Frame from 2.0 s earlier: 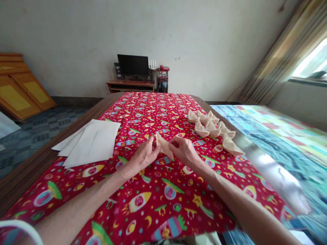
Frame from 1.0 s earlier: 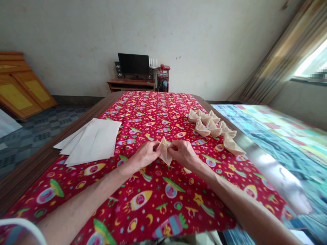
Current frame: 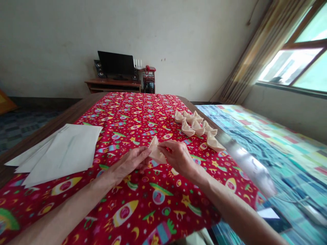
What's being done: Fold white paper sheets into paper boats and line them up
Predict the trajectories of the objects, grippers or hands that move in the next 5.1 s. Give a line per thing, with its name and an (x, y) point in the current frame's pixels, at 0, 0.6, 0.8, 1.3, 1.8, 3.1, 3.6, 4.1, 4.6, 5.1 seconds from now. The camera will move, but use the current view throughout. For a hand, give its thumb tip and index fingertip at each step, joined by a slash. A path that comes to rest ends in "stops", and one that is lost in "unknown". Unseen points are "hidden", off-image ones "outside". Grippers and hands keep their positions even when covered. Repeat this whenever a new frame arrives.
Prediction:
folded paper boat: (155, 150) (220, 135) (218, 137) (214, 142) stops
white paper sheet: (69, 151) (69, 151) (69, 151) (69, 151) (69, 151) (69, 151) (69, 149) (77, 157) (136, 153) (142, 161)
left hand: (153, 150)/(152, 158) (154, 160)/(154, 161) (154, 160)/(154, 161) (154, 160)/(154, 161) (154, 161)/(154, 162) (88, 166)/(89, 150) (88, 160)/(89, 159) (121, 163)/(114, 169) (162, 172)/(156, 172) (139, 162)/(149, 156)
right hand: (161, 148)/(158, 150) (225, 132)/(222, 133) (224, 135)/(222, 138) (218, 139)/(217, 144) (216, 140)/(218, 146) (166, 158)/(170, 162) (166, 158)/(170, 162) (166, 158)/(170, 162) (164, 164)/(158, 157) (165, 164)/(159, 165)

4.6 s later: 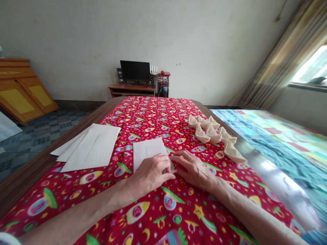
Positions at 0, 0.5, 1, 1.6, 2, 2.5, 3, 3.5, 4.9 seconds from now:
white paper sheet: (151, 155) (156, 164) (156, 162) (159, 157) (161, 157) (161, 153) stops
left hand: (174, 177)/(168, 176) (152, 164)/(162, 159) (144, 174)/(156, 165) (147, 169)/(150, 169) (150, 161)/(146, 169) (149, 156)/(144, 156) (161, 165)/(166, 156) (160, 166)/(167, 156) (159, 174)/(168, 163)
right hand: (176, 168)/(171, 161) (177, 169)/(171, 170) (182, 168)/(172, 168) (176, 167)/(172, 167) (175, 160)/(180, 167) (174, 154)/(178, 160) (174, 153)/(177, 159) (174, 153)/(177, 159) (171, 187)/(167, 164)

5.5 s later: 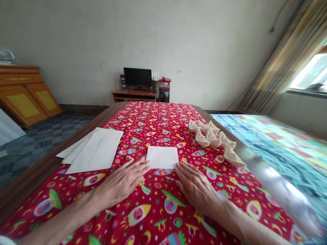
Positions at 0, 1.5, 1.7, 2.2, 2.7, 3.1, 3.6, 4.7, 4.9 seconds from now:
left hand: (142, 178)/(152, 168) (151, 161)/(157, 160) (151, 163)/(157, 162) (153, 169)/(159, 166) (156, 164)/(157, 165) (155, 157)/(151, 163) (155, 156)/(150, 162) (157, 169)/(170, 161) (155, 169)/(168, 162)
right hand: (178, 181)/(174, 168) (173, 164)/(169, 163) (175, 164)/(173, 165) (177, 164)/(177, 168) (175, 166)/(177, 169) (175, 159)/(178, 166) (174, 156)/(177, 161) (173, 157)/(174, 158) (169, 168)/(163, 165)

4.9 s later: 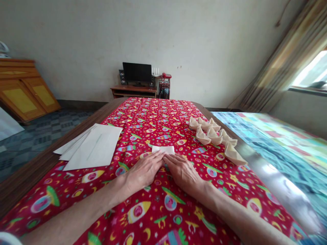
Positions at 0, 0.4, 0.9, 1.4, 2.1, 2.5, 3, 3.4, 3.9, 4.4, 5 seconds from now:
left hand: (155, 166)/(168, 159) (143, 169)/(157, 161) (144, 164)/(156, 161) (149, 156)/(159, 142) (158, 171)/(160, 172) (156, 167)/(152, 172) (156, 167)/(150, 172) (156, 167)/(150, 172) (155, 168)/(161, 156) (151, 176)/(168, 169) (135, 182)/(155, 175)
right hand: (169, 165)/(163, 162) (179, 168)/(172, 164) (172, 158)/(177, 158) (177, 155)/(178, 159) (171, 170)/(171, 172) (171, 167)/(172, 168) (172, 167)/(173, 169) (172, 184)/(166, 177) (170, 177)/(168, 172) stops

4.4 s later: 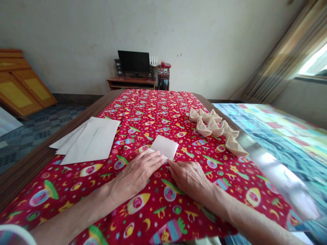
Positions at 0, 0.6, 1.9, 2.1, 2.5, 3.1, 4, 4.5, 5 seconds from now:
left hand: (150, 168)/(168, 161) (134, 174)/(154, 167) (157, 142)/(163, 141) (155, 150)/(163, 149) (147, 164)/(164, 156) (151, 163)/(165, 159) (151, 168)/(166, 161) (152, 167)/(166, 162) (149, 167)/(165, 162)
right hand: (171, 168)/(170, 166) (171, 167)/(169, 164) (175, 160)/(174, 161) (170, 165)/(172, 166) (174, 163)/(170, 165) (170, 153)/(174, 155) (169, 152)/(174, 154) (167, 173)/(159, 161) (185, 168)/(174, 159)

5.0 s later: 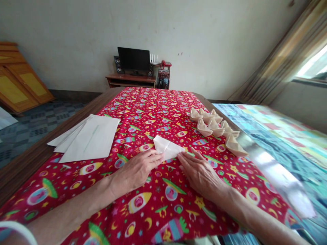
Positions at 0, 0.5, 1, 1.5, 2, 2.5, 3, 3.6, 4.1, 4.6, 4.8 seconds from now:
left hand: (150, 166)/(166, 161) (152, 155)/(168, 153) (155, 157)/(167, 156) (165, 153)/(167, 134) (164, 154)/(166, 139) (164, 149)/(162, 139) (164, 149)/(165, 137) (163, 149)/(160, 137) stops
right hand: (186, 167)/(175, 158) (176, 165)/(171, 158) (177, 158)/(176, 158) (177, 152)/(183, 147) (178, 151)/(181, 152) (176, 141)/(173, 136) (177, 140)/(173, 138) (176, 141)/(176, 138) (177, 139)/(175, 138) (177, 138)/(175, 137) (176, 139)/(174, 134)

